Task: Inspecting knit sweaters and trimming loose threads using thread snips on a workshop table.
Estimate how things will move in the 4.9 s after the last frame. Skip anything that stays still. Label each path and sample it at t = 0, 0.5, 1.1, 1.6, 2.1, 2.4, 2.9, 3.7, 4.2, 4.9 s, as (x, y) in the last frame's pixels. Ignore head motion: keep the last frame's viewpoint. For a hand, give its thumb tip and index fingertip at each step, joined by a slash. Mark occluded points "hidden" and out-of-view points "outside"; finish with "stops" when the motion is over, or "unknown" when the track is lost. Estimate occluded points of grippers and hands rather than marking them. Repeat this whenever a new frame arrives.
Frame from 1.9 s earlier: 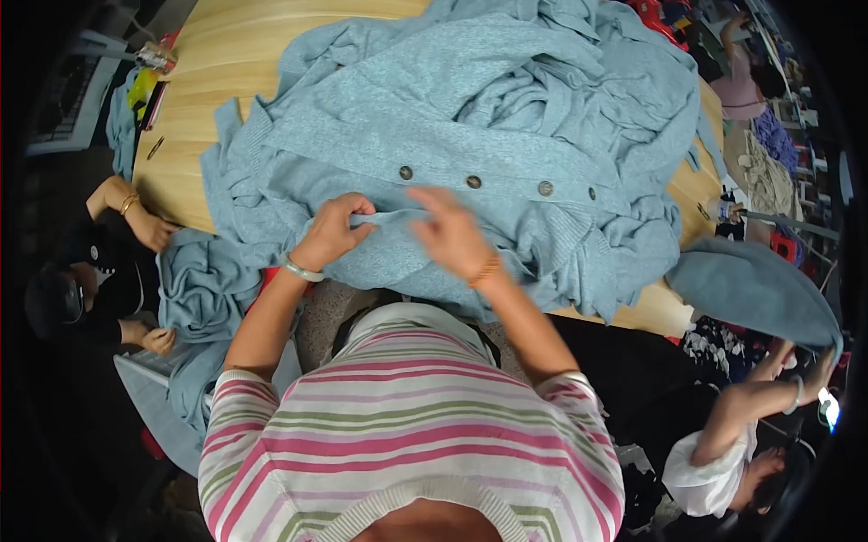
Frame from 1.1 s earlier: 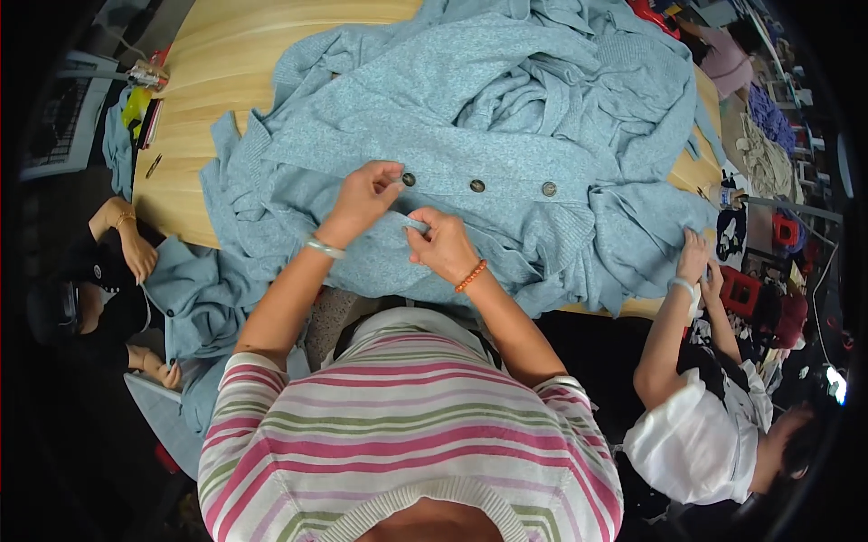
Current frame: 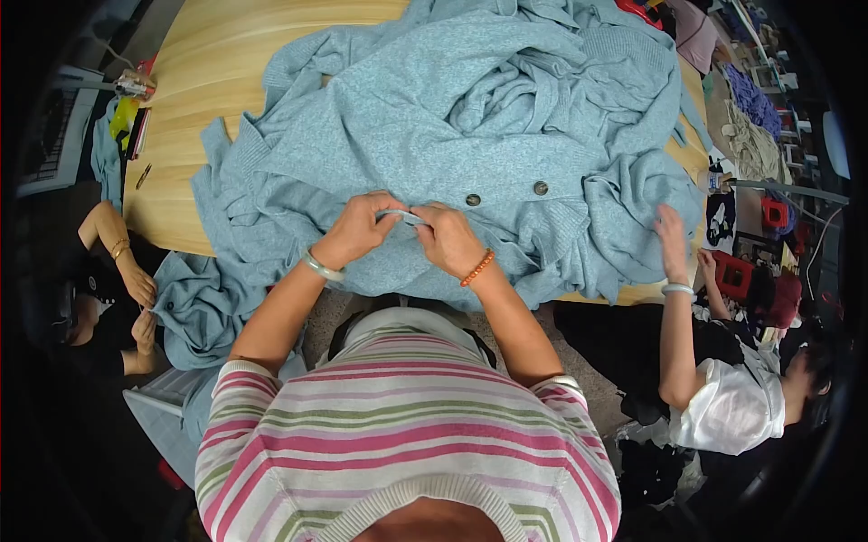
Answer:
light blue buttoned knit cardigan: (414, 176) (409, 183) (416, 177) (422, 173) (431, 165) (433, 169) (423, 171) (423, 167) (428, 167) (423, 178)
left hand: (396, 217)/(402, 209) (394, 217)/(400, 217) (432, 241)/(449, 216) (446, 207)/(457, 177) (463, 206)/(463, 204) (458, 232)/(463, 218) (458, 209)/(457, 209) (462, 207)/(460, 204) (467, 220)/(467, 218) (452, 216)/(455, 212)
right hand: (419, 226)/(415, 212) (423, 224)/(413, 218) (452, 245)/(455, 235) (461, 230)/(461, 223) (470, 223)/(477, 202) (469, 228)/(473, 210) (467, 229)/(472, 205) (473, 235)/(475, 224) (479, 226)/(482, 205) (480, 226)/(471, 214)

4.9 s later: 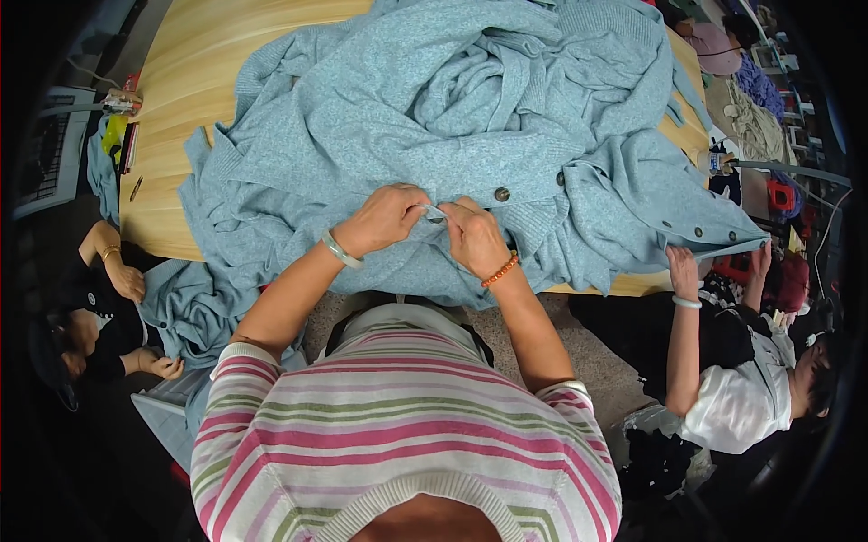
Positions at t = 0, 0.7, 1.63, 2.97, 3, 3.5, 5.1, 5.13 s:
light blue buttoned knit cardigan: (391, 171) (383, 175) (402, 166) (391, 154) (394, 153) (408, 174) (424, 176) (423, 174)
left hand: (422, 208)/(426, 204) (415, 211)/(410, 197) (495, 191)/(493, 185) (483, 211)/(485, 202) (484, 210)/(486, 200) (457, 227)/(448, 220) (532, 250)/(531, 242) (530, 253)/(533, 242)
right hand: (453, 218)/(443, 206) (471, 240)/(477, 236) (490, 234)/(489, 221) (501, 208)/(494, 199) (501, 211)/(495, 202) (491, 257)/(495, 250) (536, 253)/(540, 231) (538, 251)/(542, 229)

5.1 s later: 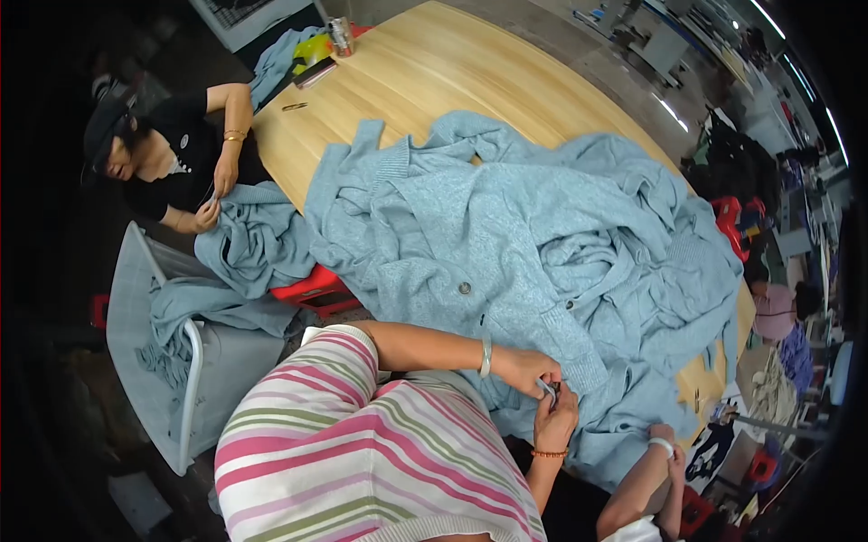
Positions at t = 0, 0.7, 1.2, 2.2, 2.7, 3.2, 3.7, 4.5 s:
light blue buttoned knit cardigan: (495, 291) (493, 289) (483, 294) (550, 523) outside (321, 534) (321, 534) hidden
light blue knit cardigan with white label: (353, 196) (353, 196) (353, 196) (353, 196) (353, 196) (353, 196) (398, 222) (399, 247)
left hand: (543, 392)/(549, 386) (538, 379)/(539, 379) (518, 374)/(531, 350) (406, 272)/(427, 243) (418, 231)/(437, 214) (419, 232)/(438, 217) (409, 249)/(419, 245) (400, 287)/(404, 259)
right hand: (549, 394)/(561, 380) (550, 397)/(548, 387) (599, 413)/(587, 401) outside unknown

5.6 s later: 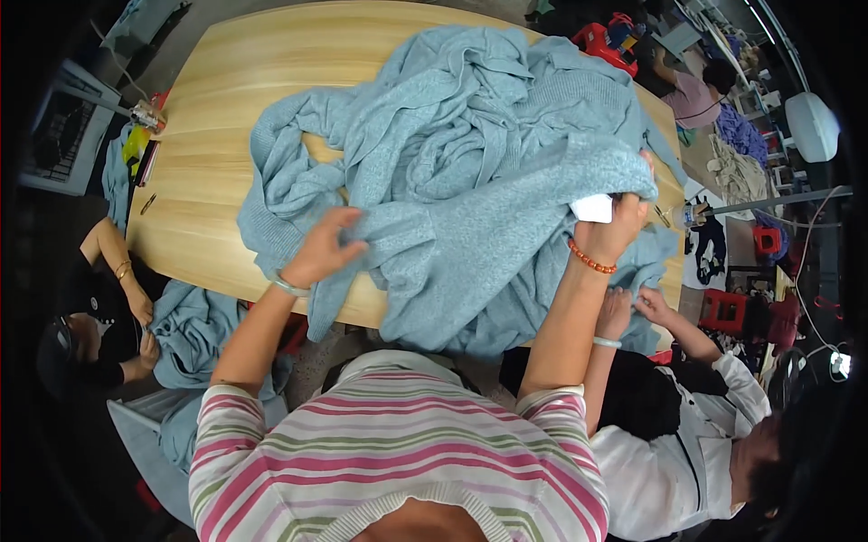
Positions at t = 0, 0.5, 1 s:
light blue knit cardigan with white label: (434, 244) (380, 146) (336, 135)
left hand: (363, 244)/(360, 217) (173, 67)/(174, 51) unknown
right hand: (634, 174)/(643, 153) (691, 79)/(701, 59) (680, 62)/(686, 30)

